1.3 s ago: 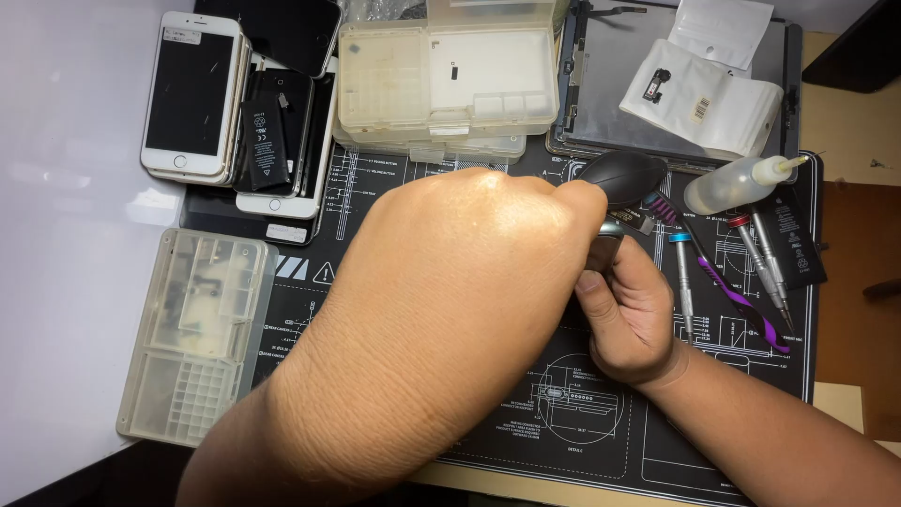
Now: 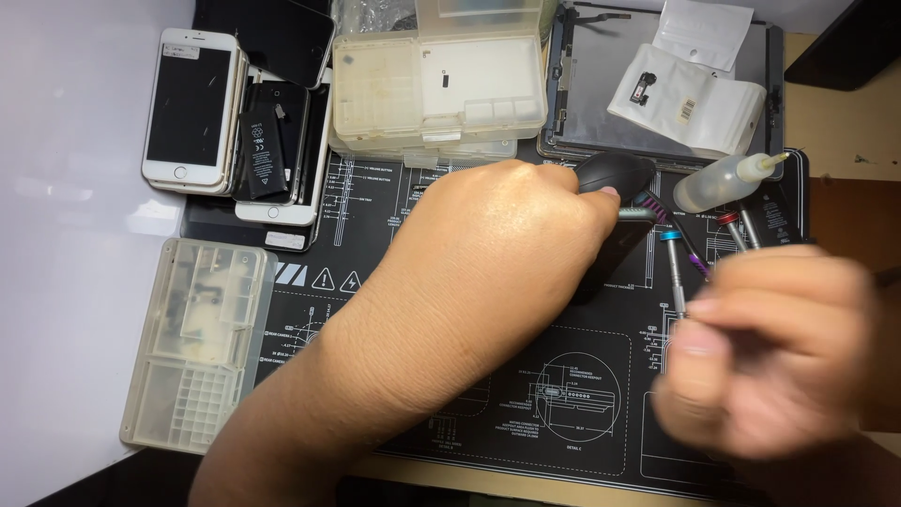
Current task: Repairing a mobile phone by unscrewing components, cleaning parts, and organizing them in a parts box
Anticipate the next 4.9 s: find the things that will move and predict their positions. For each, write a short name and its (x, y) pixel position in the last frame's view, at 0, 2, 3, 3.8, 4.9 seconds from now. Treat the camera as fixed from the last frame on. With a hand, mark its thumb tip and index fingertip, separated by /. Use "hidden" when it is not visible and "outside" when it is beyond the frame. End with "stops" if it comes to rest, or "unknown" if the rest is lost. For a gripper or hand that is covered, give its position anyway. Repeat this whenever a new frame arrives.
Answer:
black smartphone with metal frame: (614, 246) (618, 245) (624, 251) (642, 253) (646, 252)
silver screwdriver with black cap: hidden hidden (808, 160) (814, 166) (828, 177)
left hand: (572, 236)/(575, 231) (643, 225)/(671, 197) (656, 232)/(681, 210) (668, 253)/(696, 229) (671, 258)/(698, 233)

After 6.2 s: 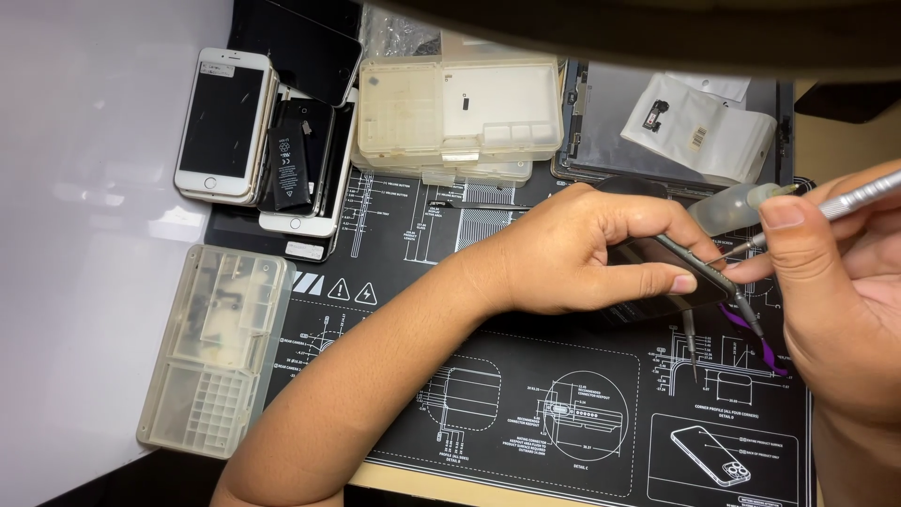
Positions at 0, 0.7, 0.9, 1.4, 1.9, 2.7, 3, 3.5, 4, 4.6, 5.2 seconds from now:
silver screwdriver with black cap: (833, 208) (834, 198) (831, 203) (816, 211) (812, 206) (825, 213) (823, 214) (826, 216) (821, 214) (815, 210) (820, 203)
left hand: (687, 284)/(711, 261) (686, 283)/(712, 261) (686, 277)/(706, 251) (685, 278)/(687, 250) (683, 277)/(684, 249) (691, 292)/(694, 261) (691, 292)/(694, 263) (689, 290)/(691, 263) (686, 286)/(688, 258) stops
right hand: (791, 191)/(801, 195) (790, 188)/(791, 186) (808, 190)/(776, 207) (826, 191)/(784, 200) (813, 187)/(772, 201) (800, 207)/(808, 189) (810, 219)/(807, 193) (812, 210)/(815, 202) (810, 202)/(816, 202) (813, 214)/(808, 184) (795, 191)/(790, 194)

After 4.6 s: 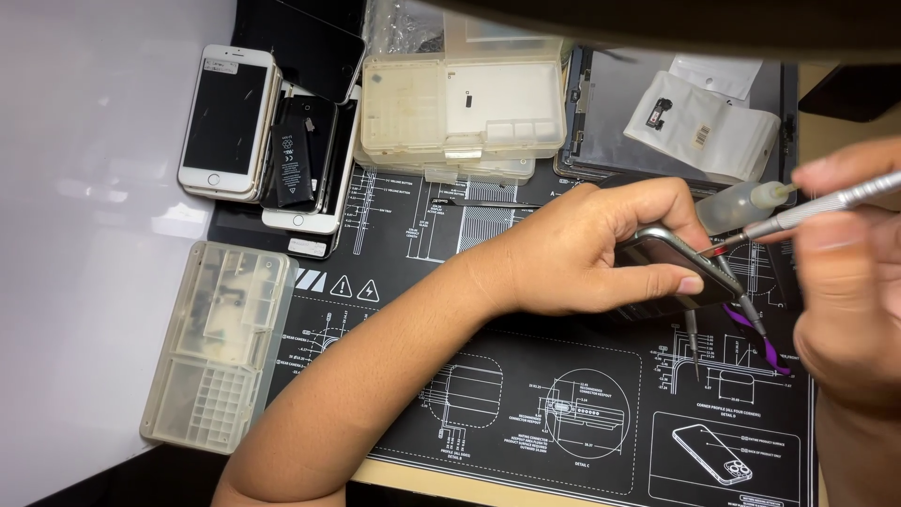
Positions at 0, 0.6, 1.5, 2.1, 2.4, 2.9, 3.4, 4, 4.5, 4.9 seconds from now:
black smartphone with metal frame: (666, 275) (666, 271) (653, 267) (633, 198) (649, 200) (720, 181) (696, 186) (688, 191) (672, 211) (646, 223)
silver screwdriver with black cap: (819, 208) (824, 201) (795, 207) (775, 211) (814, 198) (870, 200) (866, 189) (859, 189) (834, 177) (799, 186)
yellowed translucent parts box: (463, 107) (463, 107) (463, 107) (463, 107) (463, 107) (483, 111) (465, 107) (465, 106) (471, 112) (473, 119)
left hand: (691, 284)/(693, 258) (692, 283)/(694, 252) (683, 262)/(680, 250) (631, 103)/(622, 94) (514, 48)/(494, 28) (475, 107)/(494, 70) (512, 156)/(548, 105) (501, 142)/(530, 122) (465, 204)/(453, 37) (452, 183)/(448, 42)
right hand: (817, 212)/(812, 182) (799, 189)/(794, 192) (892, 241)/(831, 235) (680, 230)/(752, 229) (710, 215)/(778, 230) (785, 180)/(862, 194) (764, 191)/(836, 201) (759, 194)/(825, 209) (736, 197)/(809, 213) (700, 213)/(786, 232)

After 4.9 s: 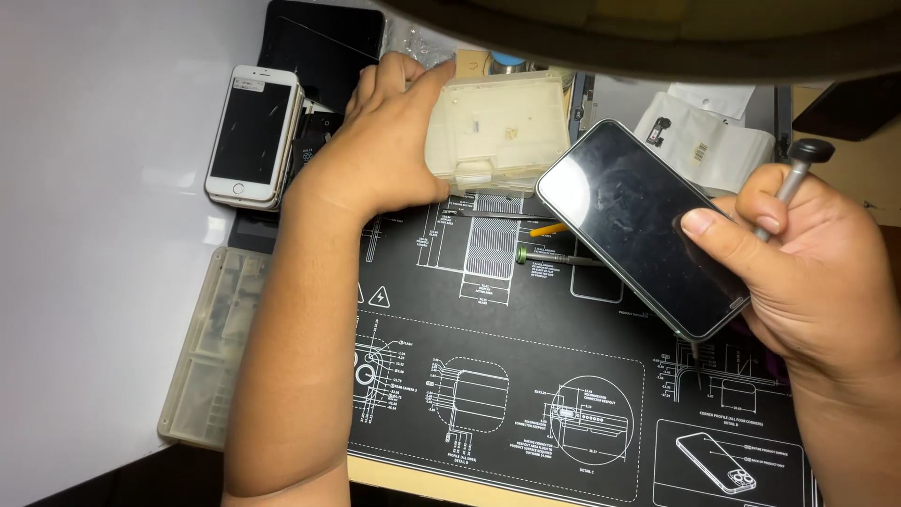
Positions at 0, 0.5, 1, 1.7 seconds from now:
black smartphone with metal frame: (645, 230) (667, 276) (644, 325) (632, 362)
silver screwdriver with black cap: (786, 194) (806, 227) (704, 255) (648, 285)
yellowed translucent parts box: (481, 132) (564, 291) (589, 341) (601, 351)
left hand: (462, 192)/(460, 62) (511, 298)/(568, 197) (550, 313)/(580, 257) (600, 357)/(605, 256)
right hand: (695, 220)/(775, 237) (699, 263)/(807, 279) (655, 315)/(730, 276) (620, 342)/(671, 313)

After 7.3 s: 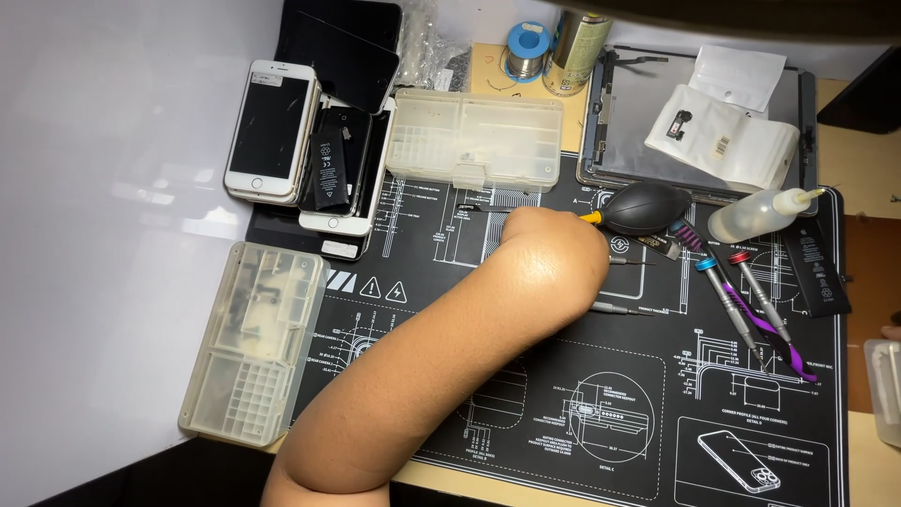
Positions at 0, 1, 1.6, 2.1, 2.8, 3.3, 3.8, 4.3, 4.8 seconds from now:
yellowed translucent parts box: (887, 387) outside stops
translucent compartment box with dark parts: (253, 344) (253, 344) (253, 344) (253, 344) (253, 344) (253, 344) (246, 356) (260, 361) (302, 363)
left hand: (540, 293)/(560, 269) (544, 276)/(561, 270) (544, 280)/(557, 267) (577, 324)/(597, 312) (148, 198)/(152, 210) (145, 190)/(136, 180) (169, 196)/(146, 172) (173, 200)/(146, 173) (181, 205)/(154, 175)

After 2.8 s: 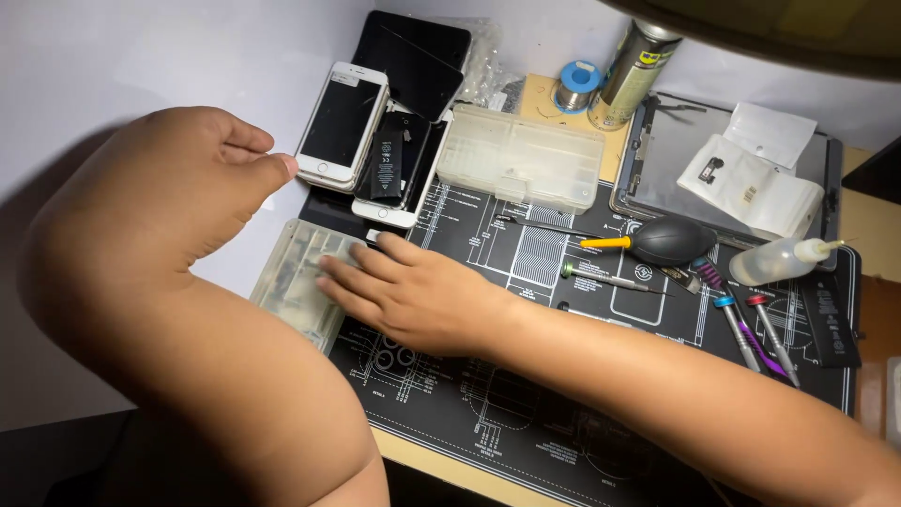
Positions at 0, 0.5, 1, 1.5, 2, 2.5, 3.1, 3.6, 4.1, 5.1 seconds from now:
silver screwdriver with black cap: (659, 307) (659, 307) (659, 307) (659, 307) (659, 307) (659, 307) (659, 307) (659, 307) (619, 284) (556, 246)
translucent compartment box with dark parts: (298, 293) (298, 293) (304, 322) (313, 331) (353, 338) (559, 349) (625, 373) (677, 380) (709, 382) (626, 364)
left hand: (287, 160)/(276, 173) (292, 152)/(271, 146) (307, 161)/(279, 141) (310, 164)/(279, 142) (315, 169)/(285, 144) (506, 288)/(506, 263) (593, 323)/(584, 308) (562, 305)/(585, 311) (585, 343)/(582, 330) (488, 248)/(483, 250)
right hand: (365, 314)/(320, 283) (357, 366)/(265, 288) (355, 371)/(261, 295) (355, 371)/(287, 293) (372, 394)/(338, 295) (543, 407)/(567, 293) (614, 434)/(643, 313) (684, 449)/(691, 327) (719, 454)/(733, 320) (629, 424)/(636, 315)

